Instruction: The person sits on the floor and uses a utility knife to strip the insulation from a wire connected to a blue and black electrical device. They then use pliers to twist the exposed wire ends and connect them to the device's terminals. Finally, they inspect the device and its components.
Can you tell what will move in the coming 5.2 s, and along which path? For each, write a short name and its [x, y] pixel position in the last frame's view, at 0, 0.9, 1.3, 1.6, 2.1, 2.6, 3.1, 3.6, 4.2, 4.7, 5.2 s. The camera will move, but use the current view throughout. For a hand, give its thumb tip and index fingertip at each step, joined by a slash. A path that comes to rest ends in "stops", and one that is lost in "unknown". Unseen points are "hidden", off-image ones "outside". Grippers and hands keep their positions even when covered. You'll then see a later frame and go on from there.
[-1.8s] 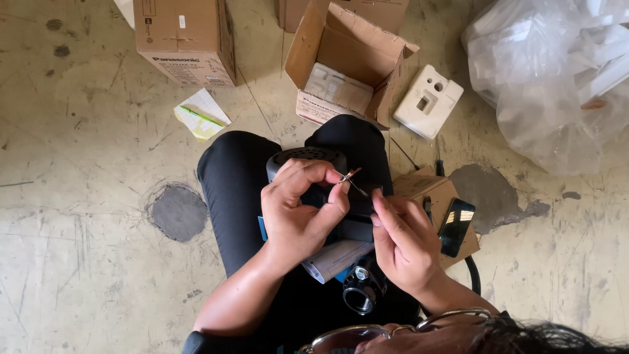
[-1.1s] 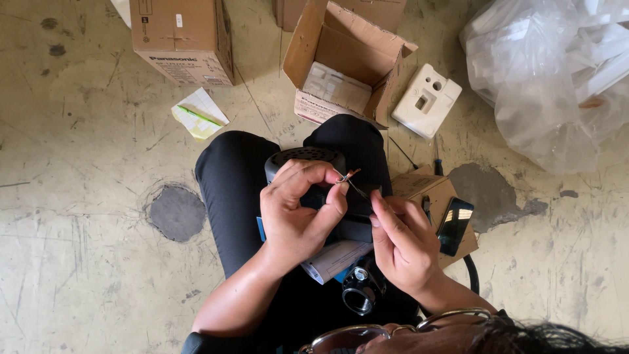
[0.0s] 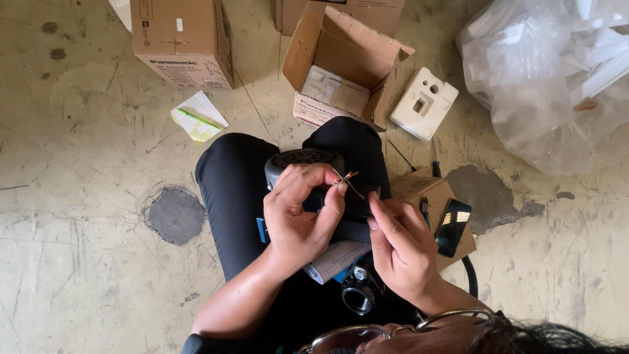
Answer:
black and yellow utility knife: [375, 206] [375, 207] [377, 209] [383, 206] [381, 201] [383, 200] [383, 199] [385, 198] [389, 188] [405, 158] [410, 170]
thin copper-tipped wires: [342, 180] [326, 182] [329, 186] [331, 186] [331, 190] [329, 188] [328, 188] [339, 192] [347, 202] [353, 214] [358, 223]
left hand: [340, 182]/[337, 182] [323, 185]/[323, 185] [319, 190]/[326, 191] [318, 193]/[327, 195] [322, 198]/[327, 199] [332, 200]/[328, 195] [327, 195]/[326, 197] [337, 197]/[343, 196] [344, 207]/[349, 208] [341, 221]/[355, 213] [348, 226]/[363, 220]
right hand: [375, 219]/[375, 198] [370, 219]/[365, 200] [371, 211]/[359, 202] [379, 205]/[360, 200] [380, 198]/[356, 199] [378, 194]/[358, 196] [378, 193]/[357, 194] [380, 195]/[360, 198] [389, 194]/[373, 201] [386, 186]/[366, 204] [379, 192]/[366, 212]

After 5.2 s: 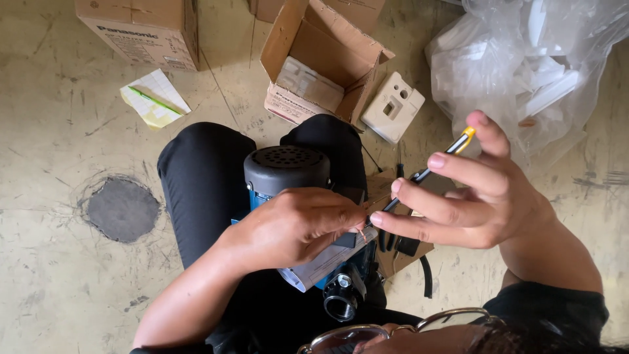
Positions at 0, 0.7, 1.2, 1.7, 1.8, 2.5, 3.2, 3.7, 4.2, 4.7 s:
black and yellow utility knife: [421, 176] [423, 186] [426, 188] [424, 168] [420, 158] [411, 215] [403, 212] [397, 209] [395, 204] [395, 199]
thin copper-tipped wires: [360, 227] [359, 229] [358, 230] [360, 225] [358, 223] [362, 205] [350, 196] [340, 197] stops
left hand: [348, 230]/[365, 225] [354, 230]/[369, 223] [354, 231]/[368, 222] [355, 226]/[363, 222] [352, 224]/[360, 219] [356, 210]/[364, 210] [335, 202]/[355, 197] [331, 203]/[341, 202] [329, 203]/[339, 200] [330, 204]/[336, 197]
right hand: [384, 196]/[373, 218] [395, 201]/[376, 218] [398, 202]/[376, 219] [391, 184]/[379, 206] [398, 184]/[382, 194] [402, 231]/[378, 205] [364, 200]/[355, 199] [358, 198]/[346, 201] [356, 198]/[345, 201] [350, 195]/[343, 199]

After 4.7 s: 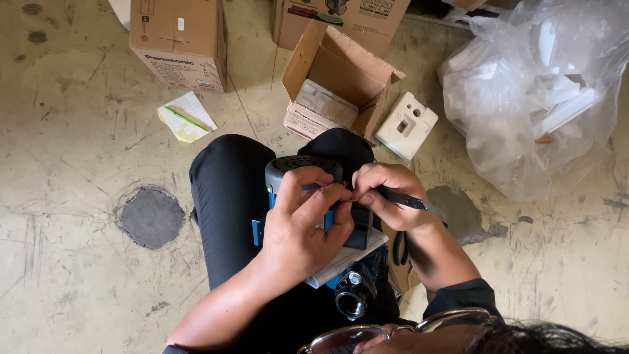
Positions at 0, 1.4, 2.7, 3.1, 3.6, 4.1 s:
black and yellow utility knife: [399, 198] [381, 232] stops
right hand: [358, 193]/[351, 198] [381, 241]/[380, 218] stops

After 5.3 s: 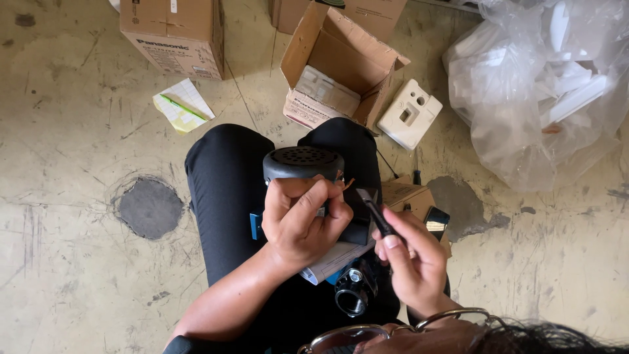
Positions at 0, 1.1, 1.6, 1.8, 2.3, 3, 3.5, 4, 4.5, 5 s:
black and yellow utility knife: [387, 232] [380, 254] [380, 256] [380, 256] [384, 257] [383, 255] [383, 253] [387, 256] [371, 242] [374, 226]
left hand: [327, 189]/[333, 186] [337, 189]/[337, 187] [337, 189]/[338, 185] [336, 189]/[339, 188] [343, 187]/[340, 187] [350, 185]/[345, 187] [353, 183]/[351, 186] [342, 177]/[343, 179] [341, 184]/[348, 180] [349, 196]/[353, 195]
right hand: [389, 242]/[386, 215] [392, 256]/[367, 217] [392, 258]/[368, 217] [393, 259]/[368, 218] [396, 260]/[372, 217] [394, 252]/[372, 212] [398, 247]/[371, 211] [397, 255]/[372, 215] [381, 245]/[364, 207] [385, 236]/[371, 209]

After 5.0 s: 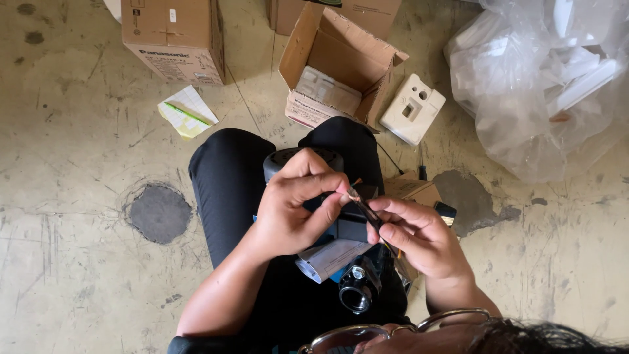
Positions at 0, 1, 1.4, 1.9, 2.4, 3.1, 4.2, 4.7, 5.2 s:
black and yellow utility knife: [374, 222] [394, 196] [396, 190] [425, 191] [409, 195] [410, 193] [404, 191] [382, 219] [381, 224]
thin copper-tipped wires: [351, 189] [363, 211] [362, 208] [366, 199] [363, 195] [363, 194] [356, 185] [360, 181] [359, 178]
left hand: [346, 193]/[350, 192] [361, 204]/[375, 197] [357, 202]/[373, 198] [357, 198]/[364, 192] [359, 203]/[361, 199] [358, 197]/[358, 196] [340, 188]/[344, 186] [344, 180]/[344, 178] [342, 179]/[347, 178]
right hand: [386, 232]/[370, 206] [405, 188]/[389, 200] [410, 181]/[393, 193] [400, 201]/[383, 185] [366, 197]/[365, 198] [372, 188]/[366, 195] [413, 197]/[385, 186] [377, 230]/[387, 204] [373, 225]/[381, 200]

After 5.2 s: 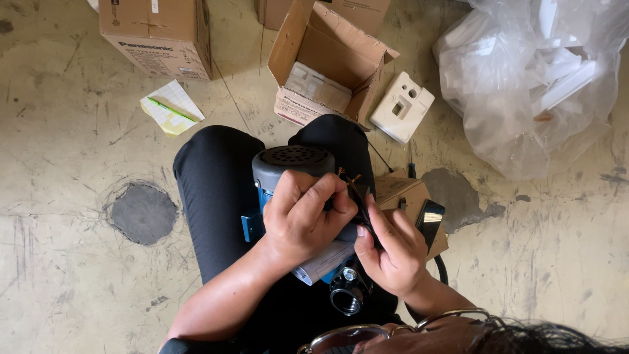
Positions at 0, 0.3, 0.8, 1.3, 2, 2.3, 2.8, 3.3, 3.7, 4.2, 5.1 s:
black and yellow utility knife: [371, 226] [371, 228] [370, 231] [382, 232] [370, 235] [371, 236] [373, 236] [393, 247] [443, 201] hidden hidden
blue and black pliers: [402, 205] [402, 205] [402, 205] [402, 205] [402, 205] [402, 205] [402, 205] [402, 205] [402, 205] [415, 215] [424, 209]
left hand: [332, 181]/[337, 181] [333, 183]/[336, 181] [330, 182]/[334, 179] [332, 182]/[332, 180] [332, 185]/[334, 185] [332, 184]/[335, 183] [331, 183]/[336, 180] [333, 185]/[338, 183] [347, 188]/[339, 183] [357, 187]/[345, 184] [347, 188]/[350, 187]
right hand: [364, 228]/[372, 202] [363, 229]/[371, 205] [364, 234]/[369, 208] [375, 244]/[377, 212] [382, 244]/[362, 204] [385, 246]/[364, 204] [388, 243]/[361, 205] [400, 241]/[374, 205] [444, 208]/[446, 199] [391, 230]/[399, 218] [432, 222]/[416, 234]

